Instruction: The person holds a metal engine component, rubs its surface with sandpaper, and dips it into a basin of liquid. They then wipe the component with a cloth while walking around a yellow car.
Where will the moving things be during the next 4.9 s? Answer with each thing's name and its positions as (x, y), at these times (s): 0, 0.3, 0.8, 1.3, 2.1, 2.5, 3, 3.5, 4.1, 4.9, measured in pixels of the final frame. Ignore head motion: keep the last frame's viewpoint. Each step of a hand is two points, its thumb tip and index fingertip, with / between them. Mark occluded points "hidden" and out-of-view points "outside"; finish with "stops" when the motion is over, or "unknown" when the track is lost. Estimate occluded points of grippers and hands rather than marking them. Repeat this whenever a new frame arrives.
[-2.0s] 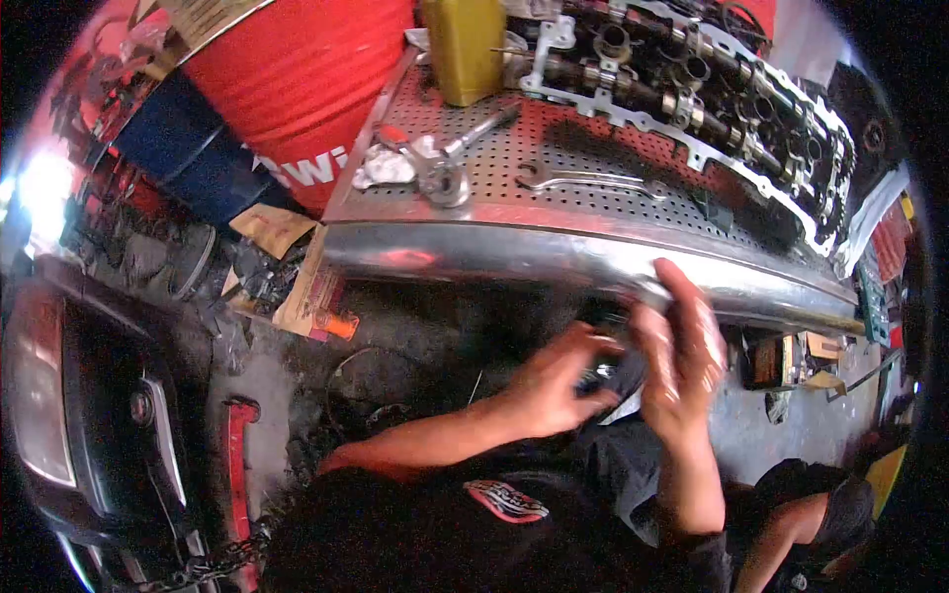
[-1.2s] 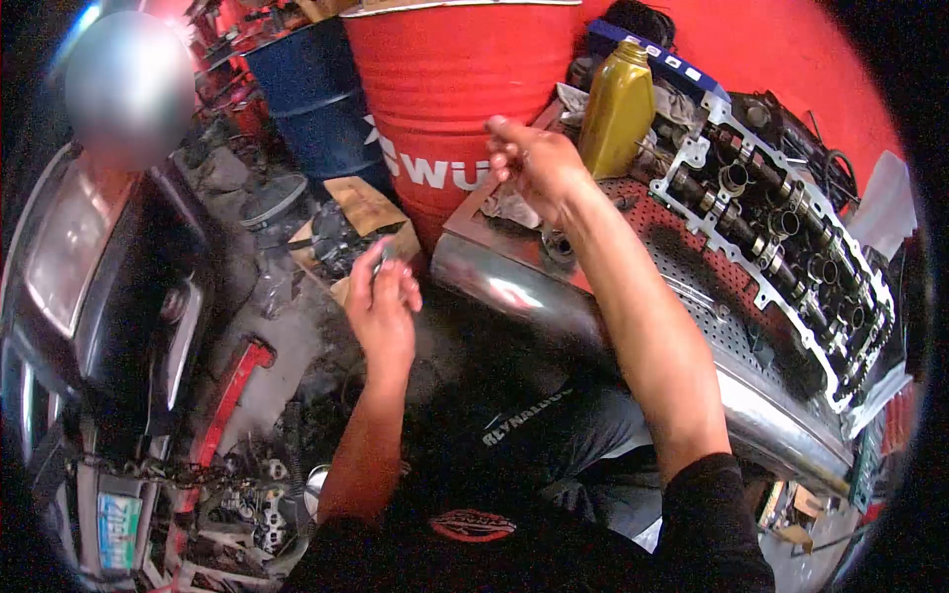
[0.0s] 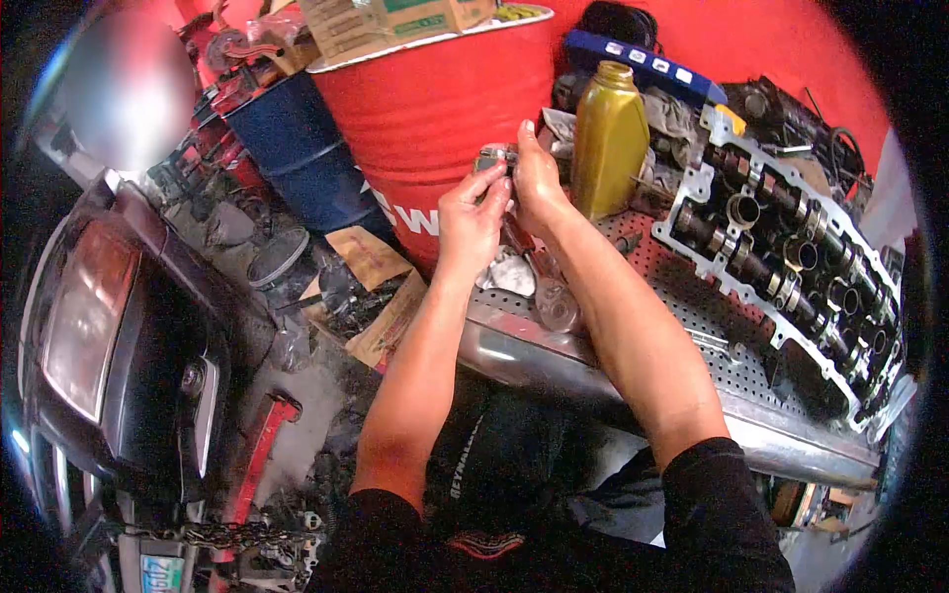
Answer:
small metal camshaft bearing cap: (504, 154) (509, 173) (529, 168) (533, 167) (496, 172) (432, 259) (443, 264) (454, 269) (436, 262) (453, 265)
gray piece of sandpaper: (486, 163) (489, 176) (508, 172) (513, 171) (403, 258) (394, 275) (418, 257) (435, 264) (421, 257) (434, 279)
left hand: (506, 189)/(505, 171) (507, 196)/(508, 171) (520, 203)/(527, 169) (522, 202)/(531, 170) (426, 274)/(416, 246) (417, 296)/(411, 258) (425, 292)/(432, 251) (442, 294)/(450, 258) (434, 281)/(440, 256) (443, 292)/(452, 262)
right hand: (528, 123)/(489, 150) (533, 137)/(498, 163) (549, 142)/(506, 157) (553, 142)/(506, 154) (522, 134)/(466, 163) (442, 217)/(393, 248) (472, 226)/(427, 245) (493, 226)/(439, 246) (452, 236)/(420, 248) (475, 239)/(433, 240)

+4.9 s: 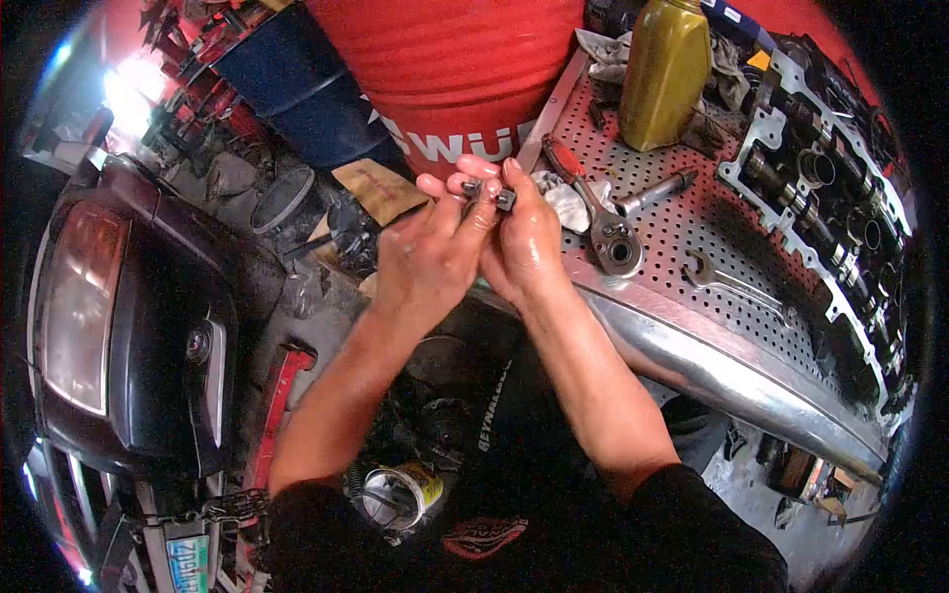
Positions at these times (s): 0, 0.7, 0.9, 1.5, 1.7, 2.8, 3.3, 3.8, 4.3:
small metal camshaft bearing cap: (492, 194) (489, 195) (496, 205) (501, 223) (477, 214) (498, 222) (490, 219) (482, 209) (479, 220)
gray piece of sandpaper: (470, 211) (431, 222) (465, 203) (475, 217) (459, 222) (474, 214) (457, 227) (462, 221) (459, 218)
left hand: (481, 227)/(492, 190) (462, 230)/(463, 188) (479, 240)/(486, 195) (483, 268)/(495, 221) (466, 237)/(488, 202) (475, 248)/(484, 210) (470, 261)/(482, 217) (474, 235)/(488, 200) (470, 253)/(476, 220)
right hand: (519, 162)/(467, 164) (523, 160)/(468, 179) (512, 167)/(461, 183) (531, 173)/(465, 200) (523, 170)/(456, 198) (527, 170)/(455, 198) (517, 173)/(457, 195) (519, 172)/(455, 198) (517, 174)/(450, 208)

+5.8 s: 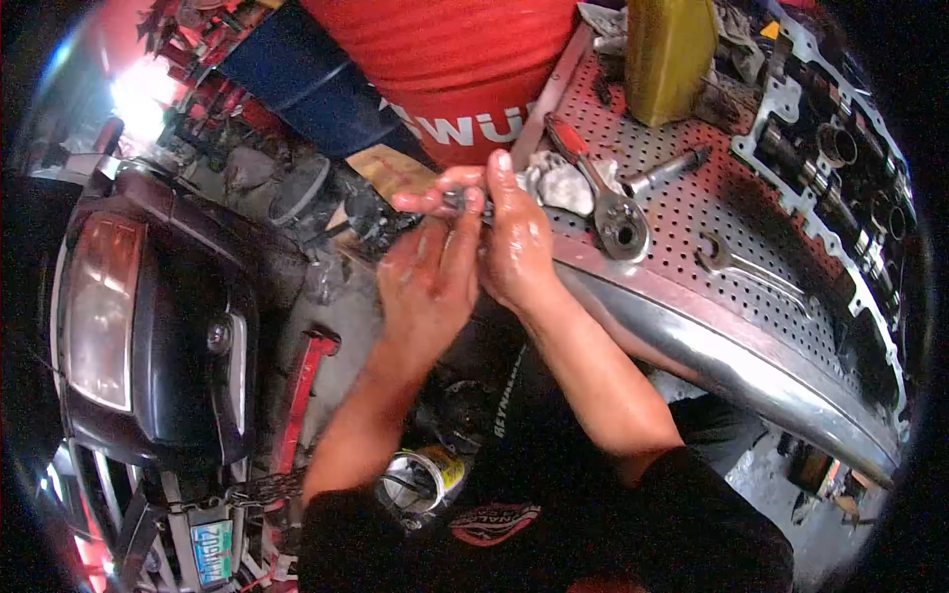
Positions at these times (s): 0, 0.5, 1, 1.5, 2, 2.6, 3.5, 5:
small metal camshaft bearing cap: (469, 203) (493, 209) (472, 202) (488, 208) (473, 201) (491, 210) (584, 186) (649, 124)
gray piece of sandpaper: (454, 212) (470, 205) (453, 209) (453, 221) (455, 208) (468, 203) (426, 224) (503, 199)
crumpled white rag: (559, 182) (559, 182) (559, 182) (559, 182) (559, 182) (559, 182) hidden (585, 237)
left hand: (466, 232)/(477, 196) (481, 246)/(488, 209) (469, 237)/(477, 196) (464, 244)/(483, 205) (470, 228)/(484, 191) (480, 237)/(488, 203) (466, 243)/(468, 208) (558, 223)/(531, 197)
right hand: (511, 152)/(444, 185) (526, 155)/(455, 185) (518, 155)/(451, 184) (512, 157)/(451, 188) (513, 152)/(446, 186) (521, 151)/(451, 183) (645, 144)/(553, 161) (713, 114)/(634, 97)

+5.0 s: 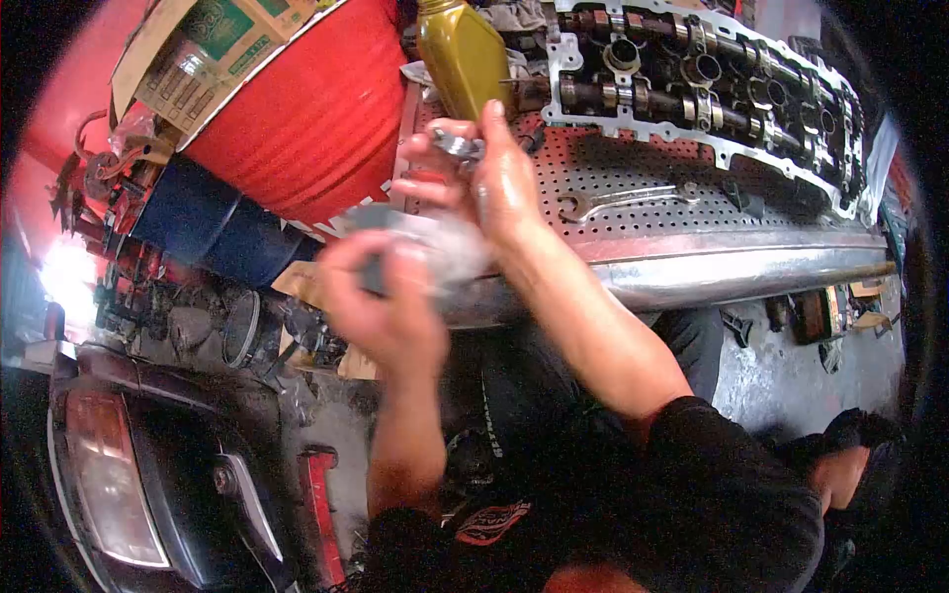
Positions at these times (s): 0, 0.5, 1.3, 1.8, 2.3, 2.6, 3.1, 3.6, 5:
small metal camshaft bearing cap: (457, 145) (473, 147) (405, 241) (404, 249) (392, 245) (406, 250) stops
gray piece of sandpaper: (371, 249) (420, 228) (386, 251) (389, 248) (379, 247) (389, 252) (373, 281) (389, 260) (389, 260)
crumpled white rag: (442, 248) (450, 217) stops
left hand: (414, 247)/(387, 239) (438, 223)/(413, 212) (411, 269)/(401, 236) (407, 271)/(409, 244) (403, 262)/(396, 234) (398, 278)/(403, 251) (392, 289)/(382, 261) (407, 283)/(401, 252) (400, 282)/(403, 255)
right hand: (499, 108)/(437, 133) (522, 89)/(431, 124) (424, 188)/(371, 236) (422, 198)/(378, 243) (414, 196)/(376, 241) stops

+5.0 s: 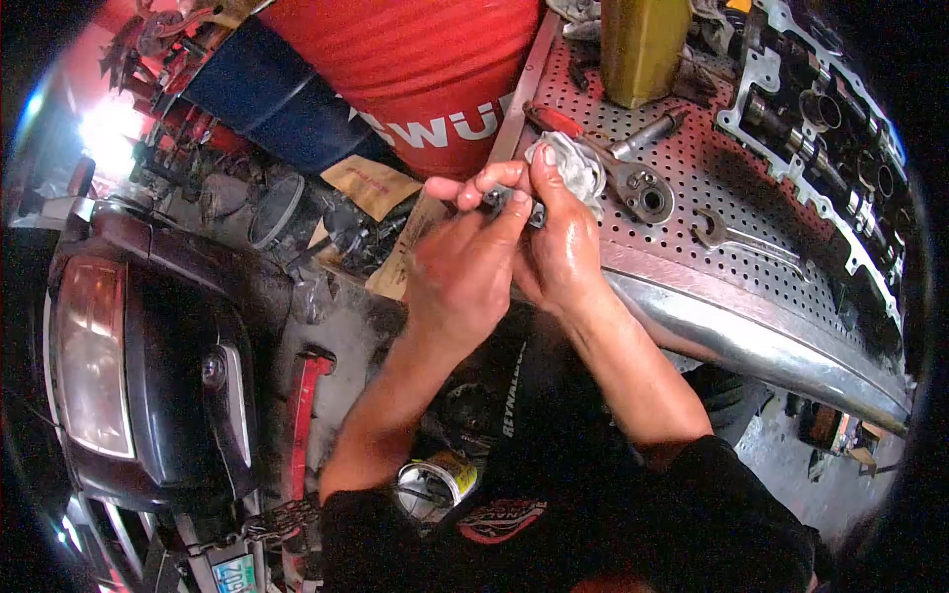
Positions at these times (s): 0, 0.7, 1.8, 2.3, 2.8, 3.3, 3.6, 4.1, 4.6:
gray piece of sandpaper: (495, 206) (474, 203) (490, 196) (478, 205) (485, 210) (486, 211) (489, 210) (419, 240) (480, 212)
left hand: (500, 238)/(515, 206) (481, 233)/(494, 190) (502, 232)/(507, 193) (488, 237)/(493, 194) (489, 233)/(512, 191) (502, 237)/(509, 200) (498, 235)/(514, 197) (450, 258)/(447, 226) (497, 256)/(502, 211)
right hand: (554, 147)/(485, 183) (548, 146)/(471, 180) (554, 146)/(482, 176) (555, 144)/(476, 178) (552, 150)/(474, 188) (561, 150)/(475, 191) (557, 149)/(473, 187) (560, 145)/(472, 178) (547, 149)/(465, 194)

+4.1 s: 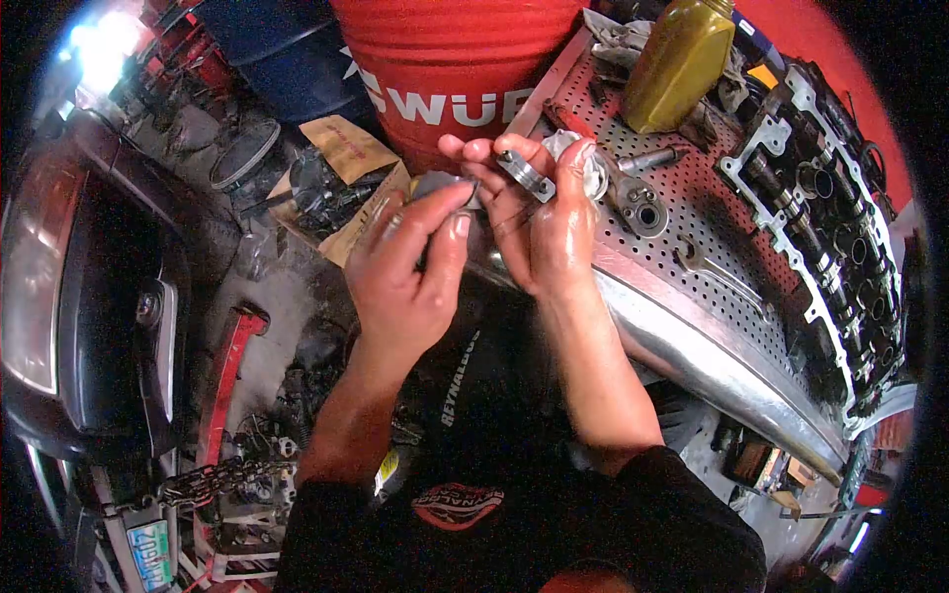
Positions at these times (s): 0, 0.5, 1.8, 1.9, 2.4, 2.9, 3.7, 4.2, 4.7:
small metal camshaft bearing cap: (526, 175) (522, 191) (524, 170) (529, 174) (596, 180) (561, 216) (561, 195) (580, 191) (541, 191)
gray piece of sandpaper: (440, 190) (496, 183) (422, 236) (429, 226) (461, 198) (521, 203) (504, 217) (548, 205) (495, 202)
left hand: (466, 216)/(475, 183) (500, 230)/(517, 188) (446, 217)/(440, 213) (450, 222)/(439, 222) (485, 196)/(449, 151) (536, 196)/(533, 175) (547, 233)/(525, 178) (577, 226)/(583, 158) (524, 191)/(515, 176)
right hand: (590, 142)/(503, 146) (580, 142)/(489, 161) (585, 139)/(505, 137) (595, 142)/(513, 138) (656, 158)/(579, 139) (615, 167)/(543, 154) (627, 148)/(568, 157) (604, 148)/(560, 157) (562, 147)/(519, 160)

